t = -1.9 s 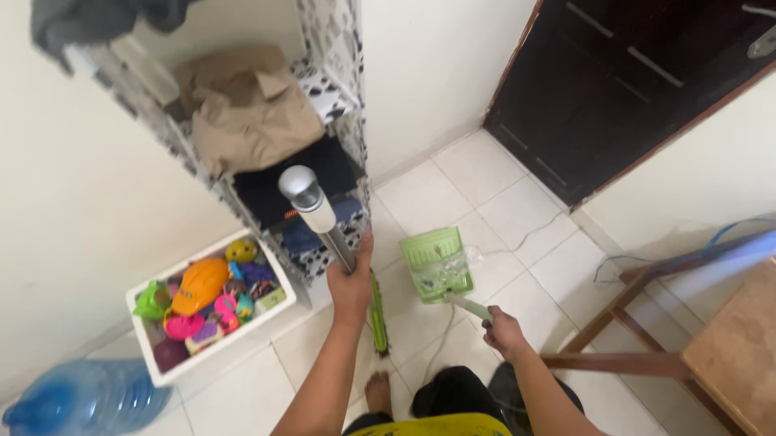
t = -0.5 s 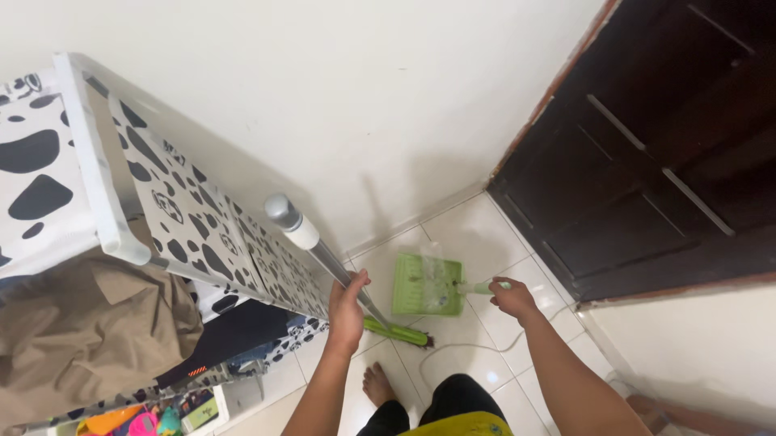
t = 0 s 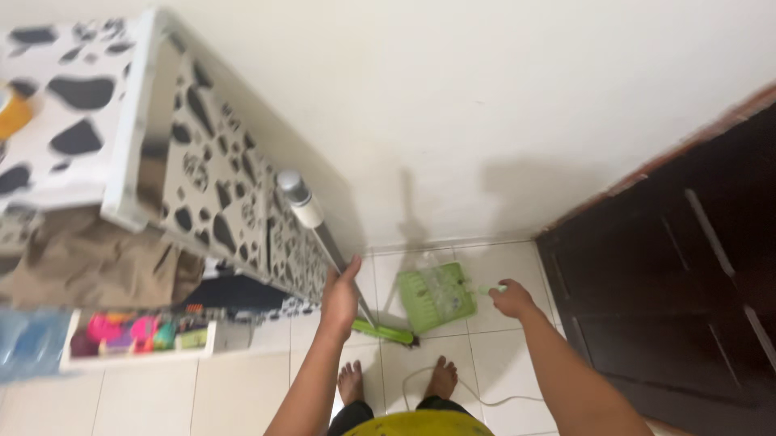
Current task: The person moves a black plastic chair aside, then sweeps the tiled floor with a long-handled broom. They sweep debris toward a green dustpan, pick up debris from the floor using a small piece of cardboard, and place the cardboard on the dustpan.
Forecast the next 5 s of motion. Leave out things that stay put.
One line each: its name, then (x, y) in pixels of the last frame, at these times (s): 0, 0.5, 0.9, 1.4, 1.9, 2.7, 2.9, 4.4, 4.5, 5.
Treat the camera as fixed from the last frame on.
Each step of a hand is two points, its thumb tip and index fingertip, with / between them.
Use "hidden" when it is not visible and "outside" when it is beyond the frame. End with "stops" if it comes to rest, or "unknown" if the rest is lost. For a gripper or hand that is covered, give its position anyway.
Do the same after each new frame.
long-handled green broom: (336, 263) (333, 260) (358, 224) (357, 201) (353, 183) (362, 197) (364, 215) (254, 376) (254, 376) hidden
green dustpan: (438, 297) (449, 284) (443, 282) (435, 277) (435, 279) (435, 279) (435, 279) hidden hidden hidden
left hand: (355, 261)/(349, 262) (352, 253)/(340, 252) (375, 221)/(366, 230) (371, 201)/(363, 213) (363, 196)/(353, 196) (388, 253)/(368, 253) (388, 298)/(373, 301) outside outside outside/(5, 434)
right hand: (489, 292)/(498, 283) (485, 257)/(491, 244) (476, 248)/(479, 236) (473, 237)/(470, 230) (464, 247)/(465, 241) (461, 292)/(466, 289) (448, 304)/(454, 298) (173, 380)/(187, 373) (152, 380)/(165, 374) (50, 369)/(73, 363)

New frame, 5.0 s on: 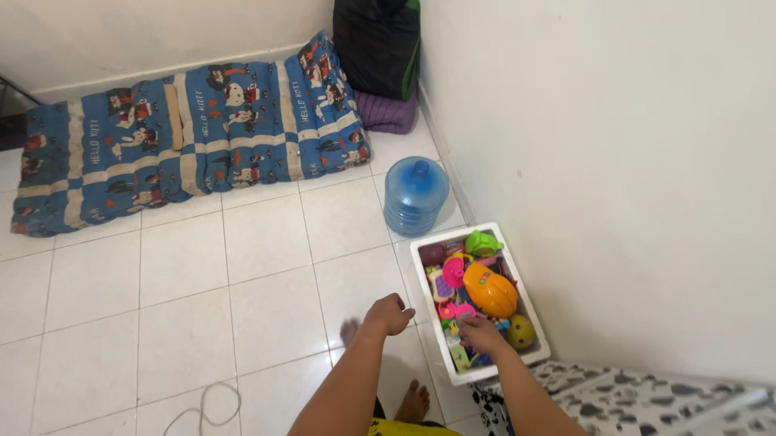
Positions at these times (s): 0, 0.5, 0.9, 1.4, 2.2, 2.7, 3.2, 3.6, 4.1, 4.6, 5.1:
blue water jug: (415, 196) (415, 196) (415, 196) (418, 190) (438, 199) (447, 204) (449, 203) (449, 203) hidden hidden hidden
left hand: (414, 311)/(401, 308) (382, 212)/(372, 212) (384, 186)/(375, 188) (399, 175)/(392, 177) (414, 194)/(412, 188) (408, 178)/(402, 182) (379, 144)/(372, 151) (299, 134)/(295, 142) (143, 111)/(144, 122) (123, 109)/(122, 122) (108, 81)/(110, 96)
right hand: (455, 318)/(455, 321) (438, 235)/(439, 242) (421, 201)/(425, 210) (422, 182)/(438, 179) (434, 171)/(445, 165) (445, 184)/(468, 178) (407, 156)/(421, 152) (336, 133)/(348, 131) (222, 100)/(234, 99) (179, 82)/(192, 85) (183, 72)/(194, 78)

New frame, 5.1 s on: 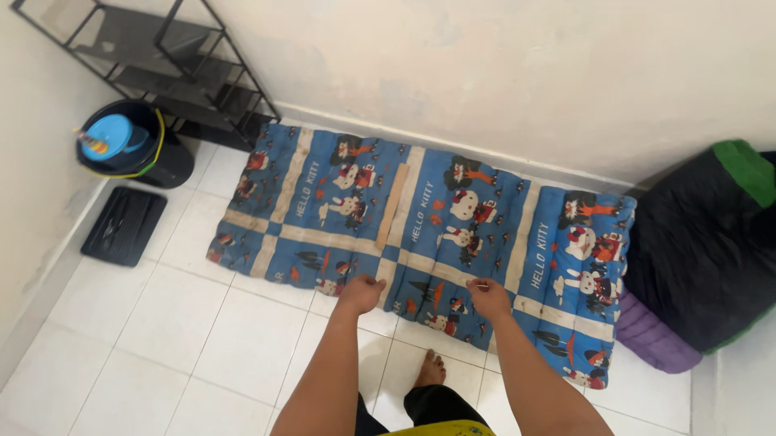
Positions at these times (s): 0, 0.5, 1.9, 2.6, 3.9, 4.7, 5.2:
brown cardboard strip: (392, 207) (392, 207) (390, 203) (381, 225) (381, 233) stops
left hand: (384, 281)/(373, 282) (357, 257)/(350, 259) (372, 260)/(370, 242) (377, 253)/(375, 247) (377, 253)/(376, 248) (377, 255)/(371, 241) (377, 250)/(377, 240)
right hand: (468, 281)/(472, 283) (429, 276)/(435, 280) (378, 248)/(382, 231) (378, 248)/(388, 243) (375, 243)/(387, 235) (373, 258)/(377, 242) (375, 246)/(383, 241)

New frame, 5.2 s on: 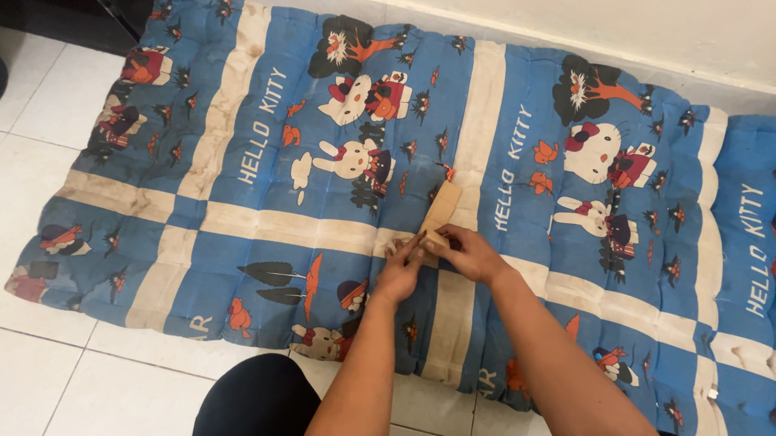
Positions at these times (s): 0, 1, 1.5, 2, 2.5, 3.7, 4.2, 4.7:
brown cardboard strip: (438, 220) (432, 232) (433, 235) (435, 240) (437, 243) (455, 247) (653, 289) hidden
small orange and black scrap: (449, 174) (449, 174) (449, 174) (442, 185) (449, 214) (500, 251) outside hidden
left hand: (425, 255)/(420, 233) (422, 233)/(404, 233) (415, 234)/(410, 236) (422, 227)/(421, 218) (430, 225)/(434, 222) (457, 252)/(451, 234) (738, 304)/(706, 264) unknown
right hand: (429, 246)/(438, 235) (427, 223)/(436, 205) (438, 223)/(434, 218) (438, 223)/(443, 182) (441, 223)/(455, 219) (487, 257)/(489, 259) (670, 313)/(679, 293) unknown

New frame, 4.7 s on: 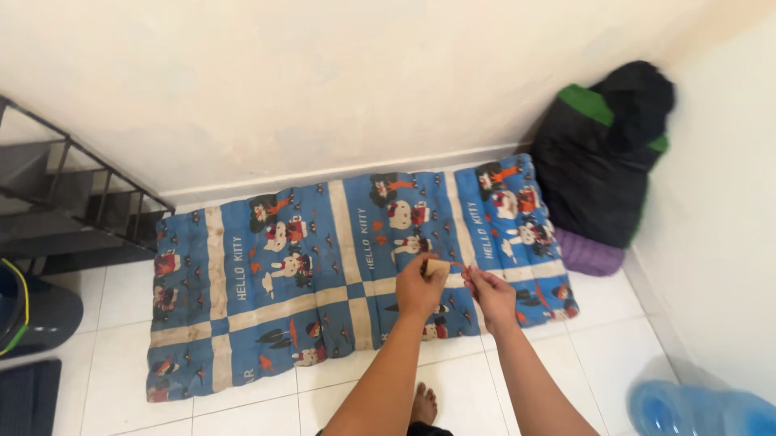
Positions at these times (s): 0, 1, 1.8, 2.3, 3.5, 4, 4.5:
brown cardboard strip: (438, 269) (533, 429) outside outside outside outside outside
left hand: (441, 272)/(434, 259) outside outside outside outside outside outside
right hand: (472, 268)/(467, 273) outside outside outside outside outside unknown

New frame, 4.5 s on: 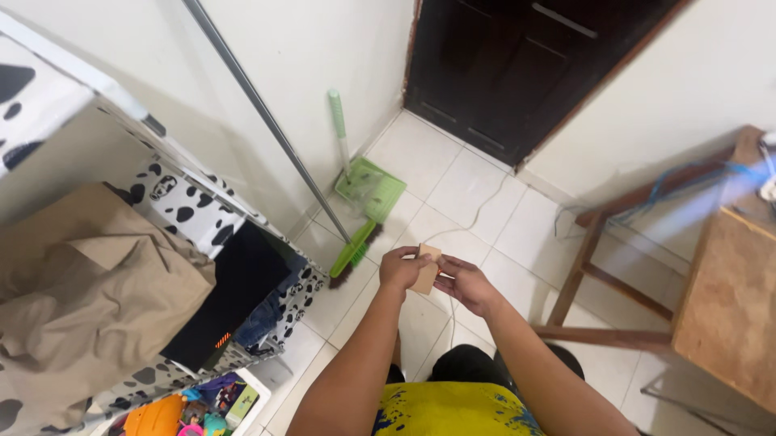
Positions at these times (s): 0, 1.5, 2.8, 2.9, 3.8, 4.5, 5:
brown cardboard strip: (426, 270) (409, 200) (366, 182) stops
left hand: (430, 257)/(419, 252) (388, 164)/(387, 174) (384, 150)/(382, 160) (383, 145)/(380, 156) (375, 176)/(372, 187) (336, 291)/(335, 298) (300, 374)/(303, 380)
right hand: (443, 260)/(435, 258) (403, 159)/(407, 156) (398, 149)/(399, 147) (396, 147)/(398, 146) (389, 164)/(387, 168) (346, 272)/(345, 269) (305, 346)/(307, 341)

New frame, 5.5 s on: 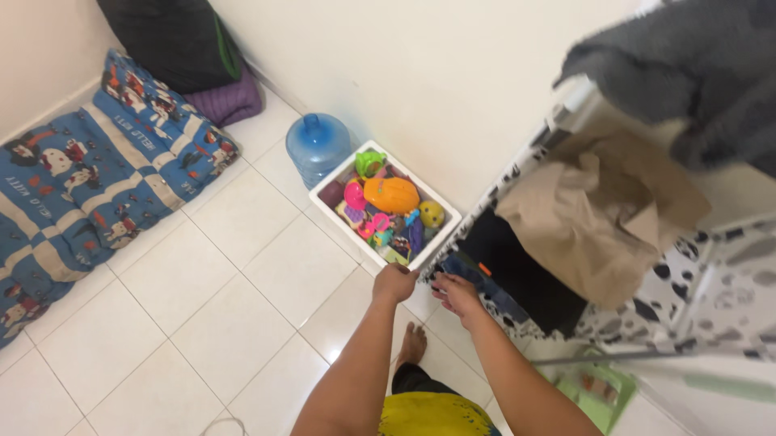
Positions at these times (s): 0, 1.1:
left hand: (418, 271)/(408, 273) (398, 196)/(389, 199)
right hand: (440, 275)/(438, 277) (427, 219)/(419, 225)

